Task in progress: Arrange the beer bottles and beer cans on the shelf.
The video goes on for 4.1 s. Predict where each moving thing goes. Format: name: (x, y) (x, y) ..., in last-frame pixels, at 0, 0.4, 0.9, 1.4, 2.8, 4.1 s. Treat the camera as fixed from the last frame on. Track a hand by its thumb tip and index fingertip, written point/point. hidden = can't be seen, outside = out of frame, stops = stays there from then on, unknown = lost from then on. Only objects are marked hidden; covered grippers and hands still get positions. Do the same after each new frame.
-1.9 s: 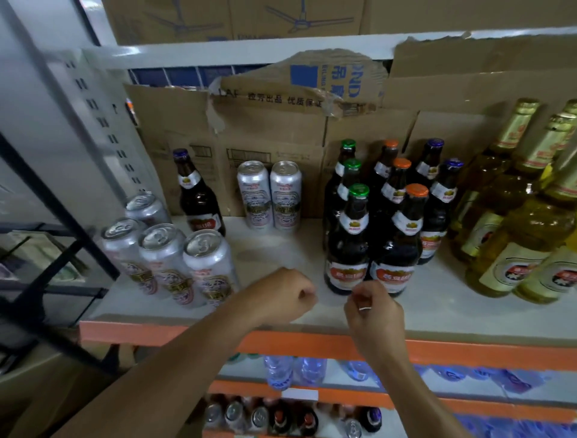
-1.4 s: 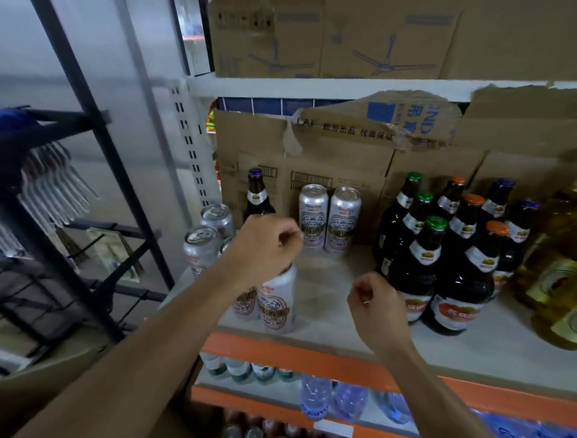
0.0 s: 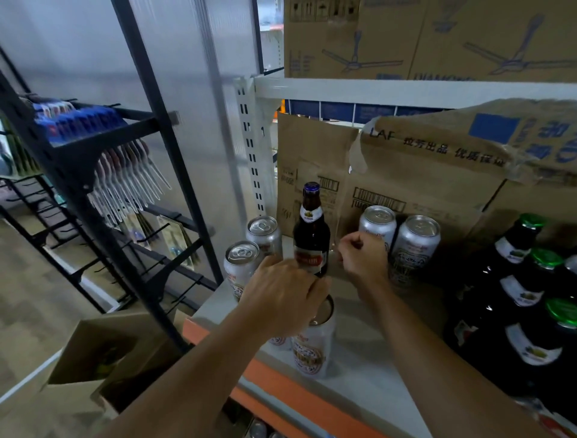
dark beer bottle with blue cap: (311, 235) (311, 235) (312, 236) (315, 234) (489, 170) outside
left hand: (324, 273)/(308, 290) (325, 274)/(310, 293) (333, 267)/(308, 290) (336, 264)/(311, 289) (477, 265)/(470, 233) outside
right hand: (343, 244)/(336, 246) (341, 225)/(340, 221) (304, 210)/(310, 200) (304, 198)/(310, 203) (533, 52)/(516, 89) outside

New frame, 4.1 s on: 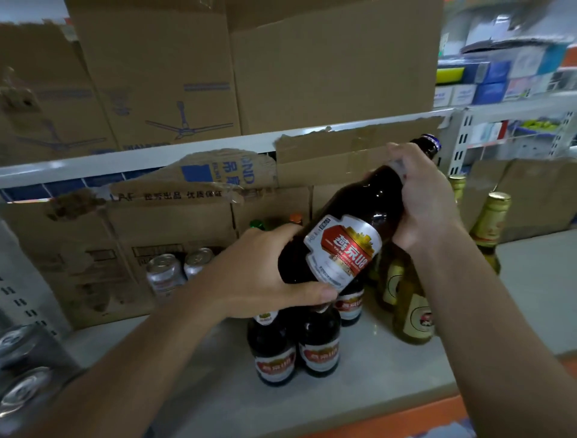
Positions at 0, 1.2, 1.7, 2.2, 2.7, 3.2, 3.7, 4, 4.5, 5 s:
dark beer bottle with blue cap: (352, 230) (371, 315) (367, 314) (365, 314) (366, 315) (364, 317) (362, 316) stops
left hand: (334, 289)/(321, 243) (326, 251)/(309, 278) (329, 253)/(310, 280) (327, 250)/(309, 280) (331, 251)/(308, 275) (293, 245)/(271, 270) (283, 245)/(265, 271) (239, 253)/(214, 280) (105, 318)/(61, 345) (76, 349)/(68, 376)
right hand: (379, 148)/(381, 158) (355, 273)/(354, 279) (354, 272)/(352, 278) (348, 273)/(352, 279) (351, 273)/(352, 277) (348, 271)/(354, 267) (350, 271)/(359, 267) (373, 266)/(398, 252) (233, 308)/(235, 304) (113, 365)/(95, 373)

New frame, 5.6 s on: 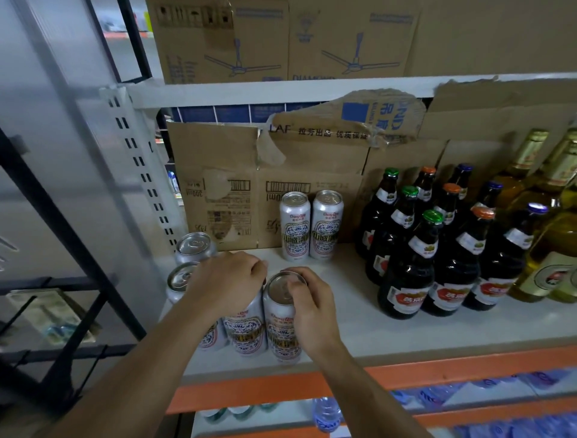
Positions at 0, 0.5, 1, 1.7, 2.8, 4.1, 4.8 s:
silver beer can: (282, 318) (282, 316) (311, 286) (335, 211) (354, 240) (335, 236) (339, 237)
left hand: (263, 257)/(244, 282) (264, 256)/(251, 279) (266, 253)/(245, 279) (338, 265)/(342, 240) (362, 297)/(337, 258) (332, 275)/(317, 263) (327, 292)/(302, 275)
right hand: (289, 275)/(276, 280) (292, 274)/(278, 283) (334, 236)/(324, 241) (340, 154)/(323, 169) (334, 195)/(336, 211) (317, 224)/(336, 219) (323, 227)/(347, 212)

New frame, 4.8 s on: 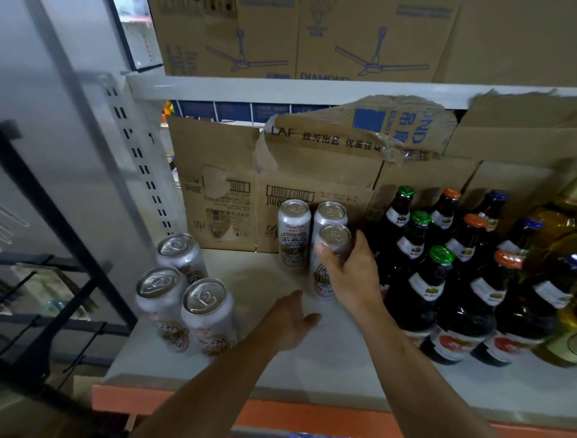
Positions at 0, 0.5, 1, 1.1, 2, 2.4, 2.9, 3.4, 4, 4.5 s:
silver beer can: (211, 318) (211, 318) (206, 322) (208, 322) (246, 307) (250, 300) (256, 295) (281, 309) (331, 301) (330, 291)
left hand: (318, 312)/(296, 288) (297, 351)/(299, 366) (238, 381)/(219, 398) (227, 381)/(208, 402) (245, 410)/(246, 357) (245, 405)/(255, 369) (264, 380)/(240, 336) (291, 379)/(263, 337) (325, 355)/(310, 339) (328, 338)/(318, 321)
right hand: (318, 244)/(350, 229) (317, 284)/(318, 281) (182, 309)/(200, 283) (185, 303)/(205, 280) (245, 218)/(247, 237) (262, 218)/(239, 237) (269, 214)/(250, 236) (260, 254)/(277, 259) (310, 286)/(336, 267) (312, 291)/(345, 249)

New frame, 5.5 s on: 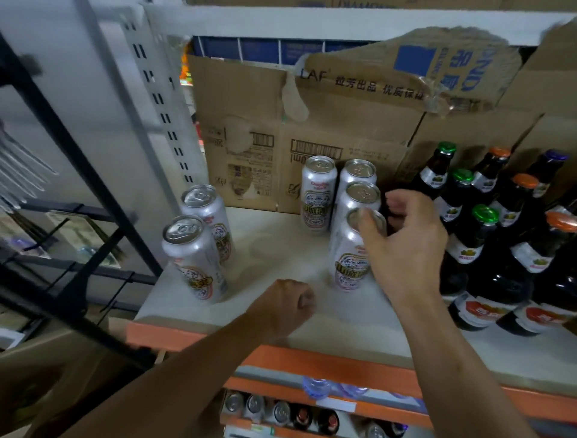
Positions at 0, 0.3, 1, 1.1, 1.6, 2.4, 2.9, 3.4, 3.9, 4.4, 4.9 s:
silver beer can: (353, 253) (338, 252) stops
silver beer can: (195, 259) (195, 259) (195, 259) (195, 259) (231, 235) (272, 203) (276, 209) (293, 204) (300, 211) stops
left hand: (315, 306)/(311, 303) (264, 313)/(257, 323) (191, 318)/(186, 300) (195, 321)/(195, 282) (225, 306)/(240, 272) (276, 277)/(272, 249) (289, 275)/(280, 250) (270, 219)/(265, 212) (223, 188)/(228, 201) stops
right hand: (363, 208)/(384, 199) (275, 220)/(279, 219) (181, 230)/(199, 223) (189, 216)/(202, 218) (231, 151)/(248, 189) (295, 121)/(277, 151) (277, 127)/(288, 169) (285, 164)/(302, 169) (291, 195)/(314, 190) (294, 201)/(318, 189) (305, 207)/(317, 175)

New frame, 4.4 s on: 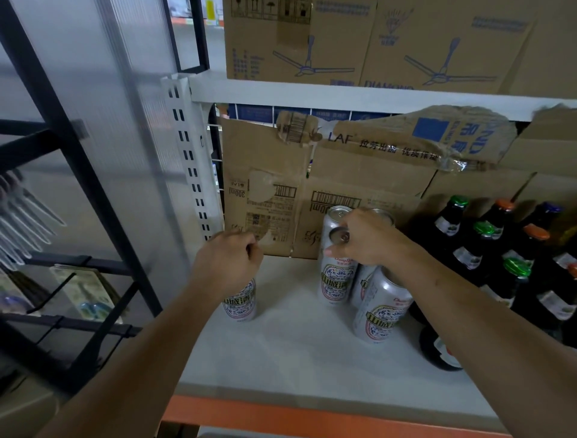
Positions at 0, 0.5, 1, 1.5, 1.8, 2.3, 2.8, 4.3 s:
silver beer can: (239, 294) (239, 294) (239, 294) (239, 294) (239, 294) (226, 283) (276, 256) (342, 291)
left hand: (253, 243)/(252, 252) (254, 244)/(254, 252) (253, 246)/(253, 251) (212, 237)/(236, 249) (220, 301)/(228, 296) (221, 336)/(227, 304) (290, 332)/(285, 298) (337, 361)/(328, 319)
right hand: (323, 252)/(347, 241) (334, 259)/(342, 226) (334, 255)/(345, 229) (330, 259)/(346, 236) (304, 238)/(309, 225) (217, 278)/(225, 250) (284, 181)/(282, 202) (339, 234)/(343, 244)

